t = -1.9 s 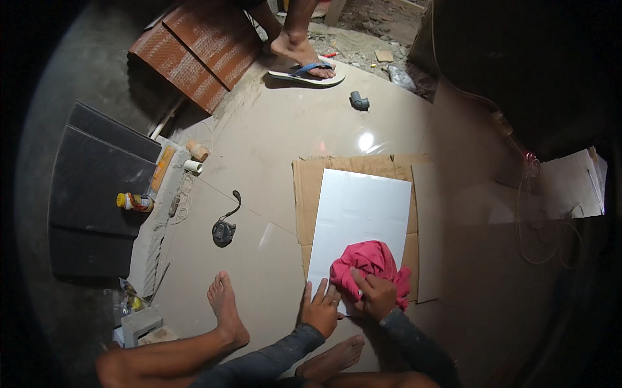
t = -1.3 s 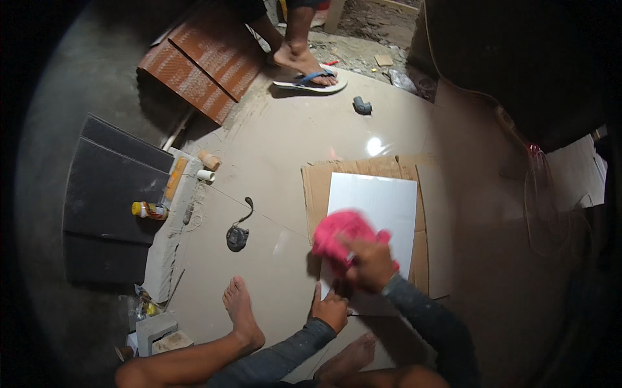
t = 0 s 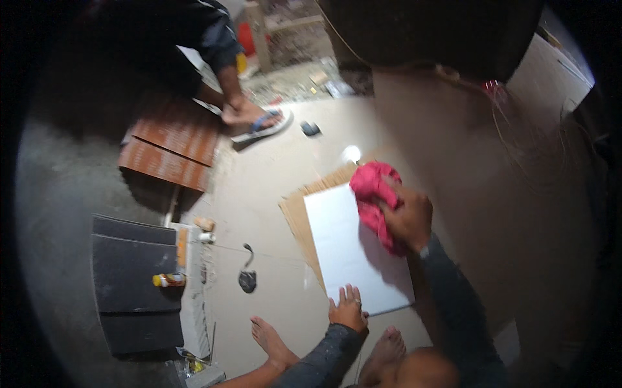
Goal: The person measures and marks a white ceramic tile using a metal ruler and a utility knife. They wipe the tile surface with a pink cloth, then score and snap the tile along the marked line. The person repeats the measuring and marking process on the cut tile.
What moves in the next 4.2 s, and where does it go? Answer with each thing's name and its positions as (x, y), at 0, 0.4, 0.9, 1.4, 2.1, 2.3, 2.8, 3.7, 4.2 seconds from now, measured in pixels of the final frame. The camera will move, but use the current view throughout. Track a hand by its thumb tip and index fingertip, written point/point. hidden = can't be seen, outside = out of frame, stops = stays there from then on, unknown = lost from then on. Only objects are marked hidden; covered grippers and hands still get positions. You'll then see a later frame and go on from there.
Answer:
pink cloth: (374, 199) (387, 233) (392, 268) (373, 157) (322, 229) (326, 298) (344, 296) (386, 277) (420, 352)
left hand: (363, 314)/(353, 288) (365, 318)/(354, 291) (363, 317)/(351, 290) (357, 307)/(347, 285) (295, 261)/(284, 248) (243, 243)/(231, 232) (243, 215)/(243, 192) (325, 268)/(341, 236) (311, 300)/(317, 285)
right hand: (380, 208)/(386, 182) (385, 231)/(385, 214) (389, 282)/(391, 263) (374, 154)/(383, 141) (303, 238)/(306, 230) (311, 293)/(309, 282) (336, 315)/(333, 303) (384, 274)/(389, 262) (412, 335)/(416, 328)

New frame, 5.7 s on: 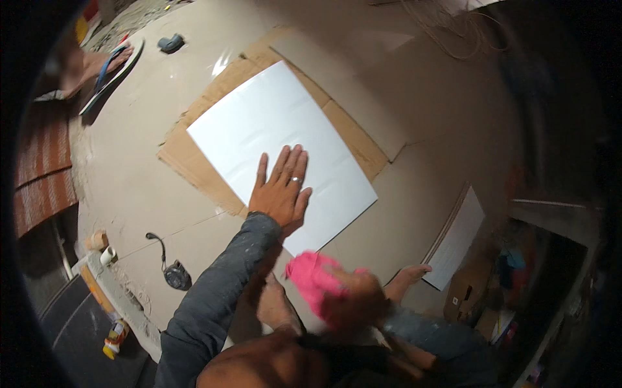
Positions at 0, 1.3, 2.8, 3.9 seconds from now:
pink cloth: (316, 278) (316, 110) (219, 114) (283, 85)
left hand: (307, 189)/(302, 153) (316, 190)/(309, 148) (251, 235)/(235, 210) (241, 232)/(230, 210)
right hand: (324, 298)/(319, 279) (325, 123)/(316, 98) (219, 123)/(216, 107) (284, 64)/(290, 54)

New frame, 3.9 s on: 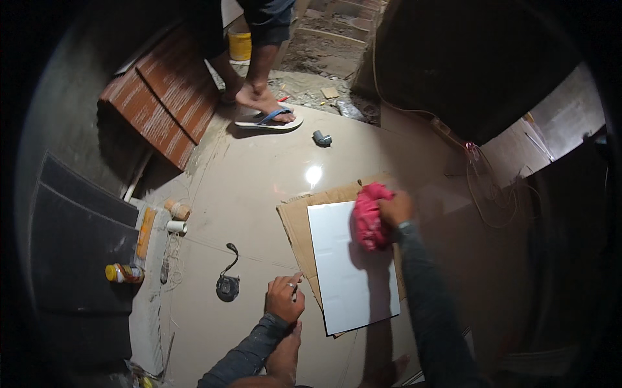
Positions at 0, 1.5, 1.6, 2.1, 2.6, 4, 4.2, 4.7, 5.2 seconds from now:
pink cloth: (372, 215) (348, 210) (337, 182) (353, 215) (372, 247) (438, 200) (412, 218) (343, 313) (355, 242)
left hand: (297, 292)/(301, 273) (334, 324)/(329, 298) (335, 323)/(331, 294) (340, 330)/(332, 307) (338, 332)/(333, 307) (339, 329)/(334, 297) (332, 308)/(332, 292) (282, 270)/(283, 263) (328, 282)/(326, 261)
right hand: (380, 202)/(385, 197) (329, 207)/(332, 199) (343, 181)/(347, 174) (344, 212)/(349, 201) (372, 242)/(378, 232) (440, 185)/(444, 184) (415, 208)/(419, 195) (353, 325)/(349, 316) (366, 253)/(367, 243)

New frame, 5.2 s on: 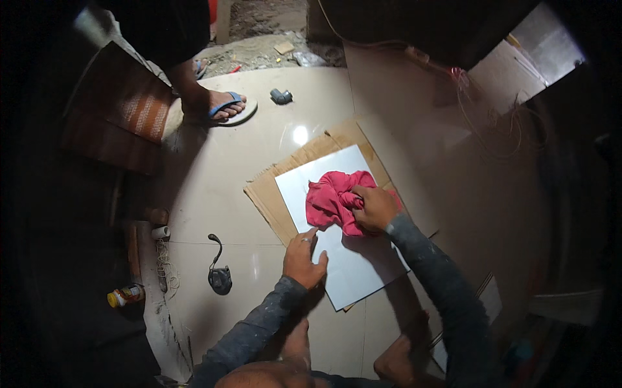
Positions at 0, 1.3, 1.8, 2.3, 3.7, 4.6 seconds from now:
pink cloth: (340, 201) (435, 303) (433, 295) stops
black tape measure: (220, 280) (220, 280) (220, 280) (220, 280) (220, 280) (282, 297)
white ceramic tile: (340, 228) (340, 228) (340, 228) (327, 219) (325, 205) (321, 207)
thin marking pen: hidden hidden (426, 200) (417, 221) (385, 209) (311, 278)
left hand: (322, 252)/(314, 229) (329, 280)/(304, 252) (315, 263)/(291, 238) (289, 245)/(269, 225) (299, 251)/(275, 238) (292, 312)/(288, 292)
right hand: (358, 210)/(357, 198) (428, 279)/(437, 264) (406, 213)/(427, 196) (397, 228)/(414, 220) (370, 213)/(382, 207) (291, 292)/(292, 287)

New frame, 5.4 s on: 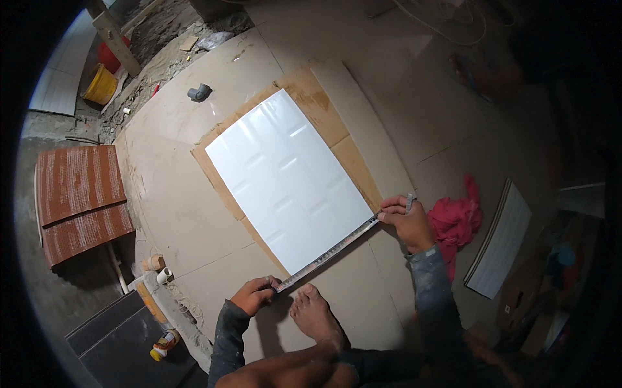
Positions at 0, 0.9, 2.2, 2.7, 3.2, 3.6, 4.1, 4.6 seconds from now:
black tape measure: (271, 290) (283, 275) (287, 271) (285, 271) (283, 271) (282, 272) (282, 272) (288, 272)
thin marking pen: (409, 204) (394, 209) (396, 197) (401, 199) (394, 205) (391, 214) (391, 217) (373, 244)
left hand: (274, 291)/(276, 294) (294, 267)/(283, 279) (291, 264)/(285, 267) (292, 270)/(285, 271) (292, 270)/(285, 272) (290, 272)/(284, 276) stops
right hand: (383, 216)/(384, 207) (374, 214)/(379, 211) (382, 213)/(389, 206) (383, 207)/(391, 202) (383, 210)/(389, 208) (379, 217)/(382, 217) (377, 216)/(383, 217) (367, 243)/(367, 233)

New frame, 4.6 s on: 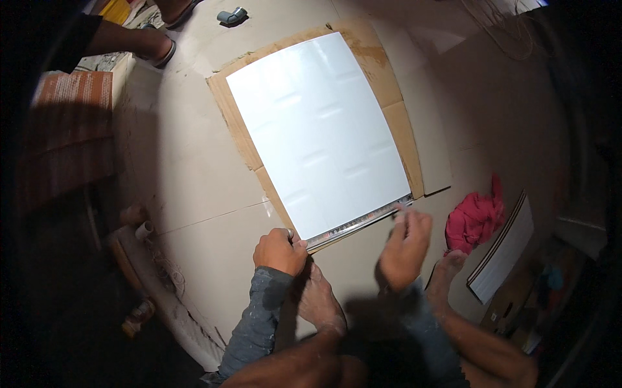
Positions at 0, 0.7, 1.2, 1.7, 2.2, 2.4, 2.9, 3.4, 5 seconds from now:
thin marking pen: (405, 223) (340, 251) (341, 251) (338, 252) (336, 250) (336, 249) (337, 249) (339, 249) (342, 249)
right hand: (399, 220)/(399, 209) (336, 246)/(338, 247) (335, 247)/(338, 248) (334, 248)/(335, 249) (333, 248)/(334, 248) (333, 247)/(335, 247) (334, 246)/(336, 247) (336, 246)/(338, 246) (340, 247)/(341, 248)

